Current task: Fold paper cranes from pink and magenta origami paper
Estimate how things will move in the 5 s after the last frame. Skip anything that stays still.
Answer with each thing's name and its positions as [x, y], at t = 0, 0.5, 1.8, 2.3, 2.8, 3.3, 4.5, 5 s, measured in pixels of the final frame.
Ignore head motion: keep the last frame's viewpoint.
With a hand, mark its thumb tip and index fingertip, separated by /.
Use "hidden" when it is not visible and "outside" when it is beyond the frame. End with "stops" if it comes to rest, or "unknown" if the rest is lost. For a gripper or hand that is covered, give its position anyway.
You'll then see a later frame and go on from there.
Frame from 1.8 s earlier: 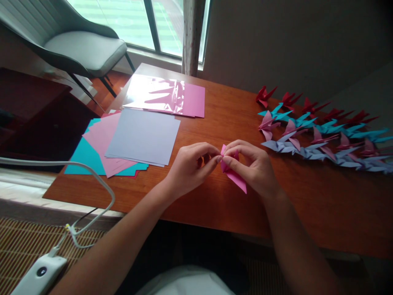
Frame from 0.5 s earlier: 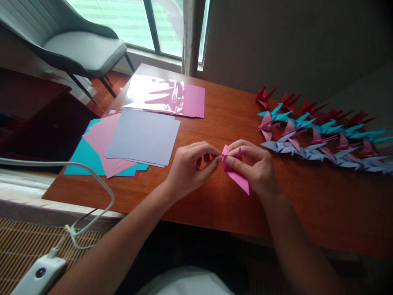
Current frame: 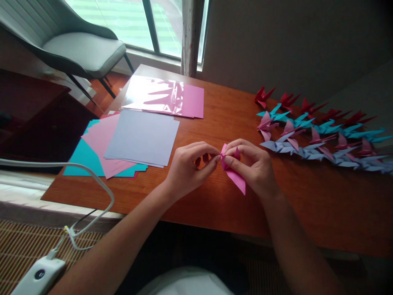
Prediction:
magenta paper crane: [231, 166] [232, 166] [233, 166] [233, 166] [232, 165] [231, 164] [228, 164] [222, 172]

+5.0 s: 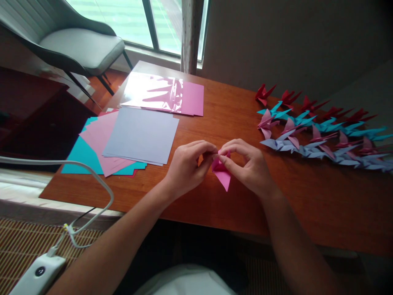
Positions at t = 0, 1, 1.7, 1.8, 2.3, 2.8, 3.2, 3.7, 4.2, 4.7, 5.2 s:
magenta paper crane: [222, 170] [222, 168] [222, 152] [223, 151] [219, 145] [220, 150] [219, 151] [230, 150] [237, 160] [238, 165] [239, 164]
left hand: [214, 155]/[218, 160] [216, 155]/[218, 159] [215, 145]/[209, 163] [220, 148]/[215, 169] [214, 152]/[211, 158] [215, 150]/[207, 161] [219, 154]/[213, 162] [219, 153]/[210, 164] [221, 180]/[218, 183] [224, 188]/[225, 191] [223, 186]/[230, 189]
right hand: [220, 157]/[220, 160] [221, 157]/[221, 159] [230, 146]/[229, 148] [231, 145]/[229, 147] [229, 151]/[224, 147] [230, 144]/[228, 151] [226, 146]/[225, 152] [257, 138]/[250, 159] [273, 137]/[260, 162] [277, 136]/[259, 159] [263, 133]/[252, 159]

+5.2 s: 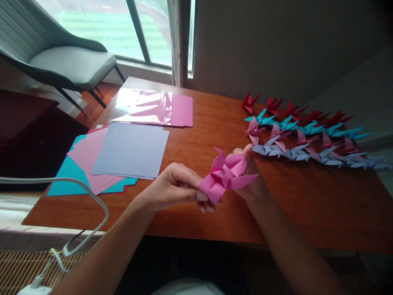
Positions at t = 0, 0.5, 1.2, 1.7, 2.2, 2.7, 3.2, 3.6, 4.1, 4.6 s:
magenta paper crane: [226, 175] [213, 148] [215, 155] [215, 160] [222, 160] [262, 173] [258, 166] [258, 164] stops
left hand: [210, 200]/[217, 203] [209, 166]/[210, 164] [217, 175]/[217, 175] [201, 155]/[201, 170] [205, 160]/[201, 175] [210, 166]/[204, 178] stops
right hand: [246, 144]/[240, 168] [243, 142]/[239, 138] [222, 151]/[221, 151] [219, 154]/[219, 155] [229, 158]/[229, 157] [270, 174]/[268, 172] [266, 167]/[265, 166] [268, 164]/[265, 163] stops

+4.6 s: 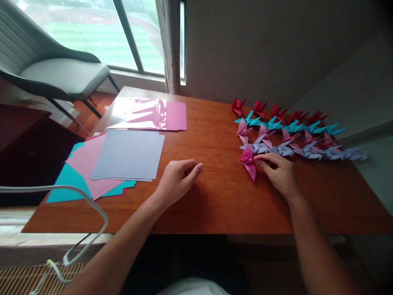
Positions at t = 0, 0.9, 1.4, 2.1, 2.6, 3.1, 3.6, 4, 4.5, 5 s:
magenta paper sheet: [168, 116] [168, 116] [168, 116] [168, 116] [168, 116] [168, 116] [170, 112] [170, 112] [176, 114] [196, 131]
left hand: [204, 167]/[198, 179] [204, 167]/[198, 180] [204, 168]/[197, 181] [205, 169]/[198, 181] [191, 159]/[191, 162] [178, 129]/[180, 131] [178, 128]/[182, 127] [177, 127]/[179, 130] [184, 125]/[182, 128] [189, 142]/[190, 143]
right hand: [256, 160]/[253, 159] [264, 162]/[262, 159] [260, 168]/[260, 164] [218, 173]/[214, 175] [196, 156]/[192, 160] [195, 156]/[192, 160] [194, 158]/[190, 161] [194, 158]/[191, 162] [198, 154]/[194, 157] [210, 149]/[214, 135]

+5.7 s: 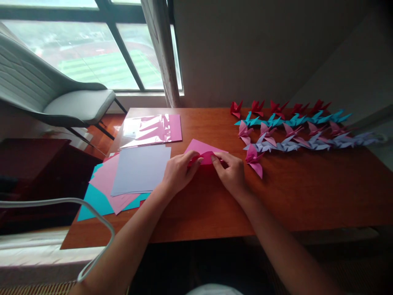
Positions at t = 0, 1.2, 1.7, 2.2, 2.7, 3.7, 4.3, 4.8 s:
magenta paper sheet: [202, 152] [203, 150] [205, 156] [206, 163] [206, 165] [211, 165] [211, 169] [210, 173]
left hand: [201, 160]/[200, 160] [199, 158]/[199, 161] [199, 161]/[203, 155] [198, 164]/[204, 160] [199, 161]/[202, 156] [207, 172]/[211, 154] [208, 172]/[209, 148] [206, 170]/[206, 153]
right hand: [212, 157]/[208, 158] [216, 152]/[211, 155] [216, 156]/[213, 150] [214, 159]/[209, 154] [210, 162]/[207, 157] [215, 156]/[213, 158] [214, 162]/[212, 164] [213, 162]/[212, 166]

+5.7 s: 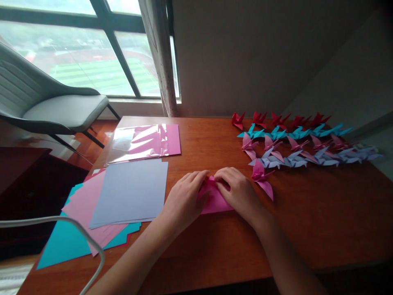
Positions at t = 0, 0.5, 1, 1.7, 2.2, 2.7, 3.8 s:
magenta paper sheet: [213, 198] [213, 201] [212, 201] [214, 203] [214, 205] [215, 209] [215, 209]
left hand: [208, 190]/[210, 175] [205, 194]/[212, 177] [207, 192]/[210, 180] [207, 192]/[211, 179] [209, 190]/[211, 195] [209, 191]/[213, 197] [211, 192]/[211, 200]
right hand: [217, 181]/[215, 185] [218, 188]/[209, 175] [216, 189]/[208, 174] [218, 188]/[209, 174] [216, 188]/[212, 176] [216, 187]/[214, 189] [218, 188]/[218, 191]

